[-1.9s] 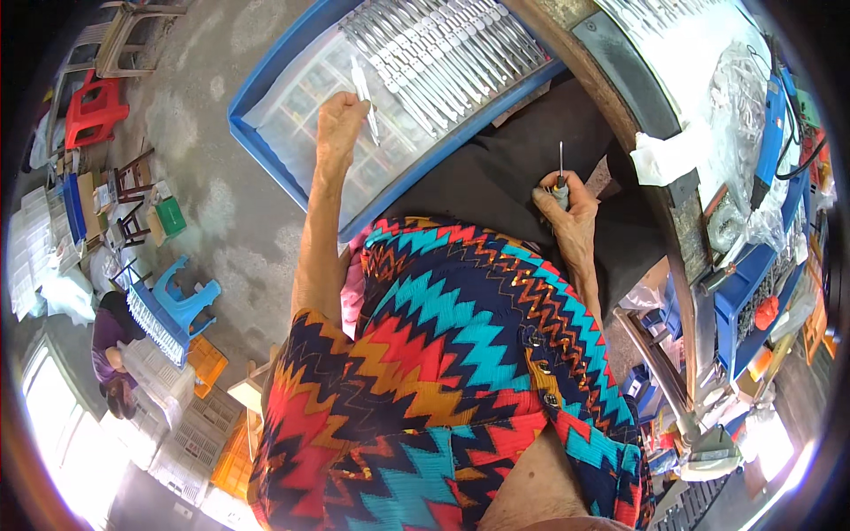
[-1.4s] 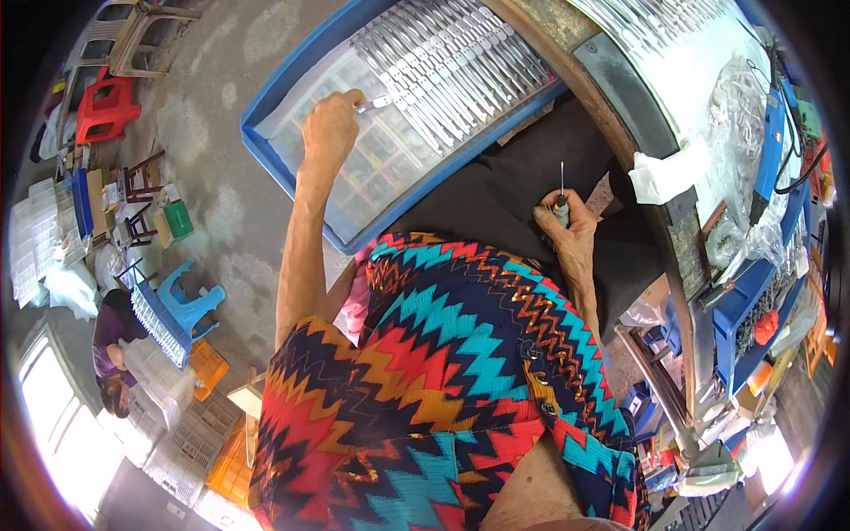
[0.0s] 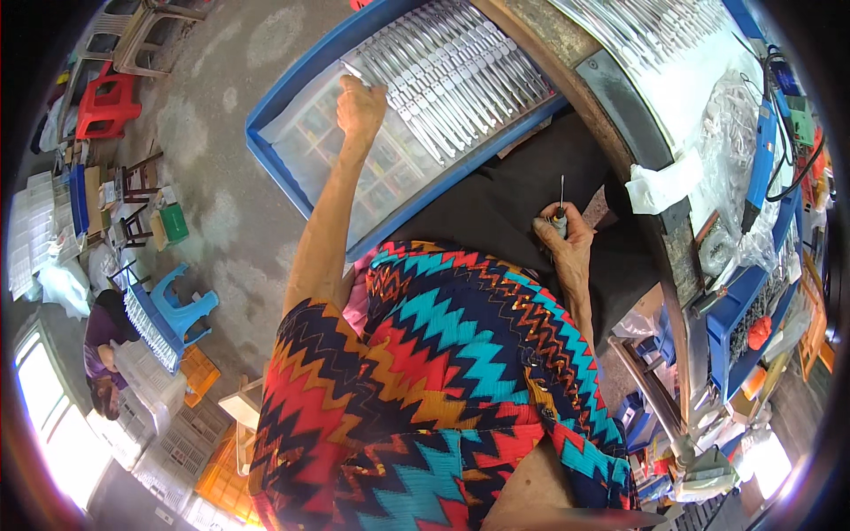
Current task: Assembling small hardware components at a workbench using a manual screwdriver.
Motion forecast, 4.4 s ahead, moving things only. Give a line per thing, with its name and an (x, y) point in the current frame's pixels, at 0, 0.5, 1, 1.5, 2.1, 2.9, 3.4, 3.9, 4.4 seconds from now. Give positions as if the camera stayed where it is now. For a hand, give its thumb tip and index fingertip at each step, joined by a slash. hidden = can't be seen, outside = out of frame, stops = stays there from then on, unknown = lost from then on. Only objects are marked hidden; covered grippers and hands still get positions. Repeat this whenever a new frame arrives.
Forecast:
left hand: (383, 89)/(353, 86) (383, 92)/(353, 84) (383, 99)/(360, 89) (384, 102)/(363, 88) (374, 100)/(357, 85) (588, 53)/(602, 43) (614, 51)/(638, 50) (634, 58)/(658, 63) (627, 77)/(657, 83)

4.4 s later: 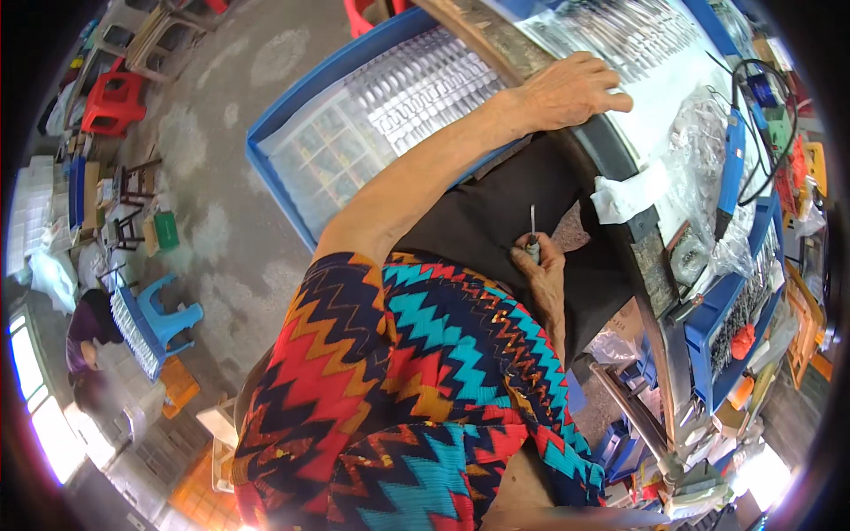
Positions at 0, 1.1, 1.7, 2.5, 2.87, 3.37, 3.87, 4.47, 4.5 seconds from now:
small screwdriver with grey wrapped handle: (533, 243) (567, 286) (605, 273) (612, 273) (610, 272) (608, 267) (611, 266) (608, 238) (608, 238)
left hand: (590, 98)/(618, 101) (596, 220)/(595, 219) (598, 212)/(595, 217) (597, 211)/(590, 226) (598, 217)/(594, 220) (598, 212)/(594, 216) (597, 212)/(590, 213) (594, 219)/(595, 210) (594, 219)/(595, 210)
right hand: (512, 252)/(516, 248) (557, 299)/(570, 273) (594, 281)/(604, 262) (601, 278)/(611, 260) (598, 277)/(608, 259) (597, 272)/(605, 256) (601, 273)/(609, 256) (609, 283)/(621, 246) (607, 282)/(620, 246)

